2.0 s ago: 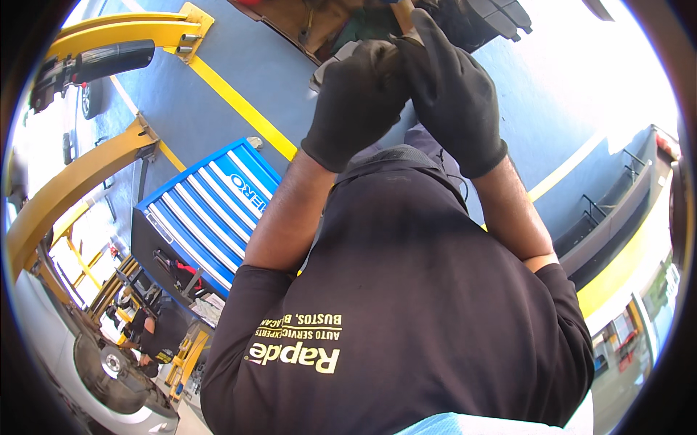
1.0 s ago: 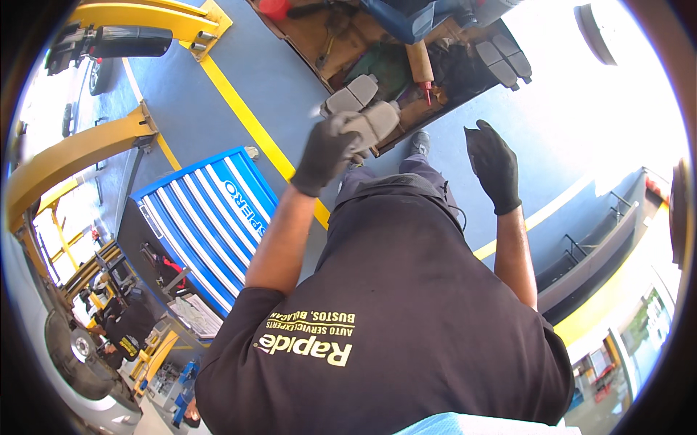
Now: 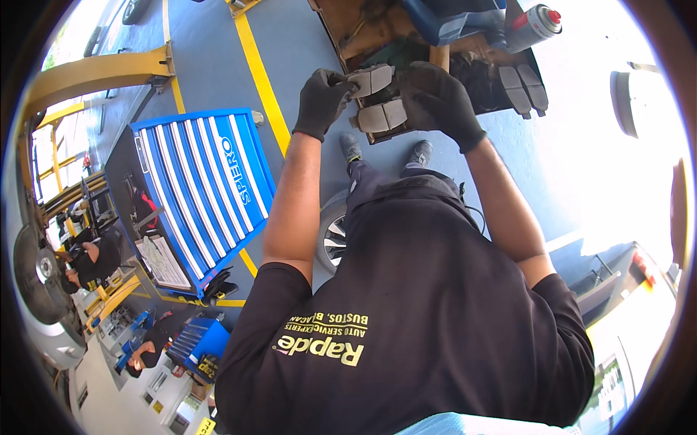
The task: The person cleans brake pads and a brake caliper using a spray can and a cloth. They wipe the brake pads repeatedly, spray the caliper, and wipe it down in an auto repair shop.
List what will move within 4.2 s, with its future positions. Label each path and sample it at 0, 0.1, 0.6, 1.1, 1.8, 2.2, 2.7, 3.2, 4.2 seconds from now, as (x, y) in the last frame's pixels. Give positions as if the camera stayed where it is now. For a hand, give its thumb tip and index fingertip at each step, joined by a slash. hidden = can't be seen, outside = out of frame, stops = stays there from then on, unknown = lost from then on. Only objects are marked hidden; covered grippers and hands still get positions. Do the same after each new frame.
grey brake pad: (370, 80) (370, 82) (376, 67) (367, 50) (374, 33) (375, 29) (374, 32) (379, 35) (373, 23)
dark sandpaper sheet: (414, 87) (403, 87) (411, 49) (402, 38) (413, 30) (417, 28) (406, 26) (409, 24) (405, 20)
left hand: (355, 81)/(343, 82) (358, 83)/(343, 80) (365, 60)/(362, 57) (361, 46)/(349, 43) (368, 34)/(356, 31) (372, 30)/(358, 27) (372, 34)/(357, 31) (376, 36)/(366, 35) (384, 26)/(370, 30)
right hand: (413, 93)/(412, 68) (400, 87)/(402, 62) (400, 57)/(418, 28) (383, 45)/(415, 8) (388, 46)/outside (391, 49)/outside (389, 41)/outside (379, 40)/outside (402, 36)/outside

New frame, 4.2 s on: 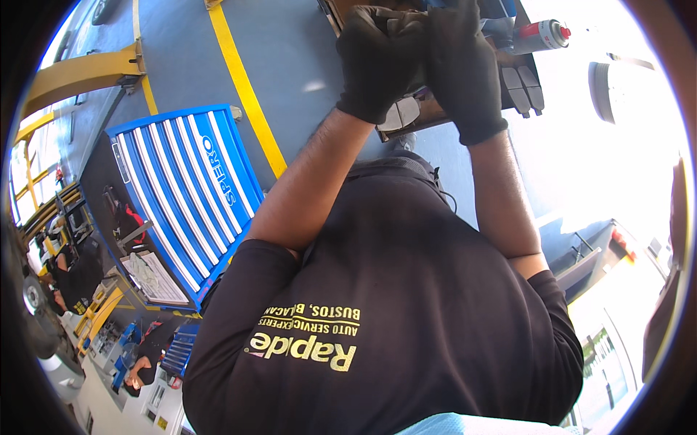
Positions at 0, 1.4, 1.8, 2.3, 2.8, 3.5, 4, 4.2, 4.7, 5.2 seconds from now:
grey brake pad: (405, 22) (406, 48) (413, 31) (413, 51) (422, 56) (437, 62) (439, 66) (446, 67) (446, 71) (460, 79)
dark sandpaper sheet: (444, 26) (445, 44) (437, 36) (427, 27) (439, 25) (459, 33) (470, 29) (484, 42) (488, 40) (493, 39)
left hand: (422, 28)/(403, 29) (394, 34)/(391, 27) (377, 21)/(382, 9) (408, 45)/(401, 30) (409, 45)/(404, 31) (405, 50)/(412, 39) (405, 61)/(406, 53) (407, 67)/(407, 55) (423, 86)/(419, 52) (448, 110)/(448, 67)
right hand: (438, 41)/(449, 5) (433, 48)/(475, 1) (505, 49)/(528, 27) (445, 55)/(439, 23) (446, 61)/(444, 37) (469, 69)/(466, 44) (468, 67)/(465, 35) (485, 66)/(484, 46) (490, 61)/(492, 34) (512, 72)/(503, 50)

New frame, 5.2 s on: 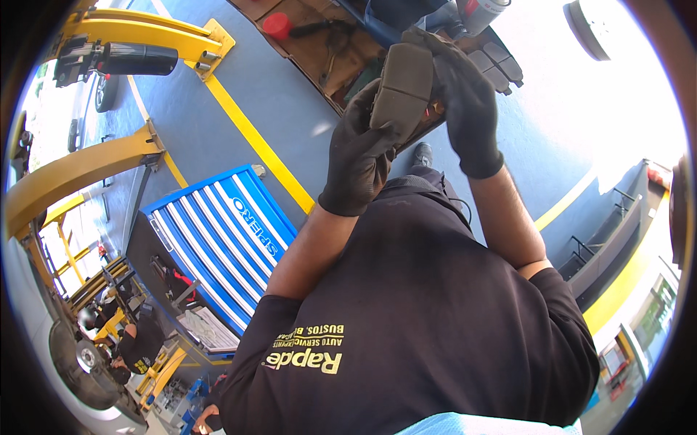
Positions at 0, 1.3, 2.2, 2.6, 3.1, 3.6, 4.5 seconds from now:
grey brake pad: (402, 91) (391, 99) (395, 102) (387, 91) (375, 97) (376, 107) (343, 100)
dark sandpaper sheet: (418, 37) (418, 66) (434, 67) (410, 66) (398, 56) (412, 64) (333, 78)
left hand: (397, 126)/(391, 84) (401, 122)/(390, 83) (407, 125)/(384, 88) (390, 102)/(381, 83) (374, 110)/(376, 87) (377, 134)/(383, 112) (378, 127)/(378, 110)
right hand: (450, 60)/(434, 42) (432, 78)/(423, 59) (457, 76)/(446, 55) (430, 82)/(413, 61) (418, 74)/(413, 52) (414, 110)/(422, 79) (362, 111)/(341, 82)

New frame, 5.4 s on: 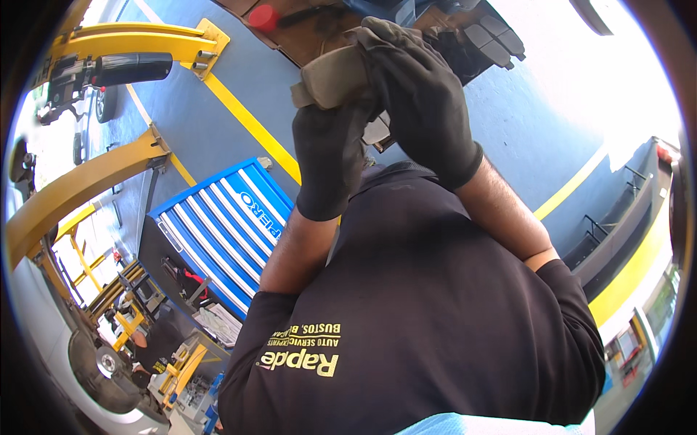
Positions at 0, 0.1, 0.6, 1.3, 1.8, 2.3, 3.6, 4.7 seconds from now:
grey brake pad: (342, 76) (342, 76) (314, 93) (352, 76) (381, 69) (357, 78) (395, 96) (372, 92)
dark sandpaper sheet: (362, 39) (366, 43) (372, 24) (421, 37) (415, 22) (364, 25) (397, 24) (453, 52)
left hand: (365, 108)/(371, 86) (365, 105)/(364, 80) (367, 110)/(357, 86) (362, 108)/(358, 85) (373, 103)/(367, 74) (364, 104)/(367, 79) (382, 120)/(401, 90) (346, 109)/(369, 83)
right hand: (389, 71)/(374, 36) (385, 73)/(371, 36) (344, 96)/(325, 60) (419, 61)/(411, 37) (417, 53)/(422, 26) (373, 66)/(358, 38) (412, 74)/(393, 39) (465, 63)/(456, 39)

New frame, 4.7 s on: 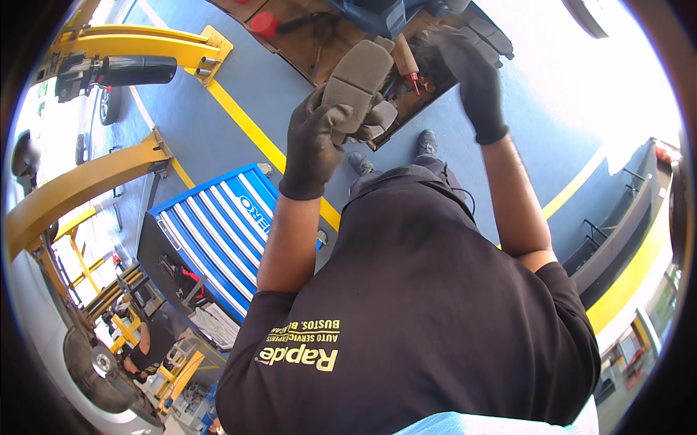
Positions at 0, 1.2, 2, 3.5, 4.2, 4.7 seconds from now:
grey brake pad: (357, 85) (340, 94) stops
dark sandpaper sheet: (438, 52) (452, 68) stops
spray can with red nozzle: hidden outside (580, 15) (389, 179) (376, 164) (354, 158)
left hand: (336, 104)/(359, 82) (322, 101)/(315, 96) (330, 127)/(333, 130) (291, 115)/(297, 113) (296, 107)/(303, 107) (288, 111)/(296, 110)
right hand: (451, 63)/(441, 40) outside unknown

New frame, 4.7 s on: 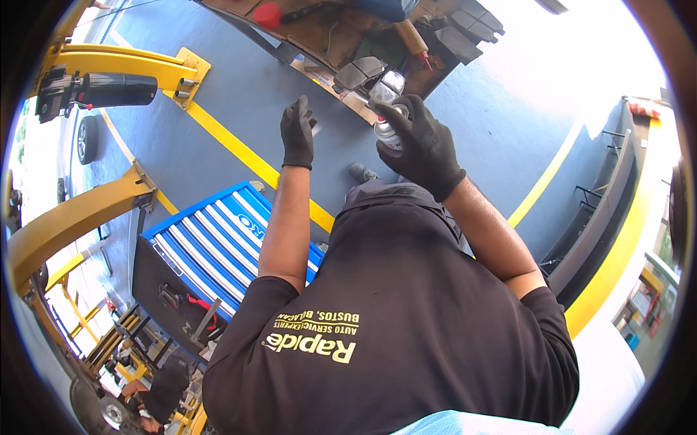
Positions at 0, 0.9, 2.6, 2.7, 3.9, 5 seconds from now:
spray can with red nozzle: (390, 128) (378, 127) (416, 154) (415, 151) (413, 141) outside
left hand: (300, 98)/(305, 100) (306, 94)/(310, 96) (310, 97)/(314, 100) (309, 97)/(313, 100) (316, 87)/(319, 90) (359, 86)/(347, 61)
right hand: (388, 138)/(378, 97) (374, 142)/(366, 100) (410, 164)/(406, 125) (409, 159)/(406, 120) (411, 148)/(408, 106) (351, 6)/outside

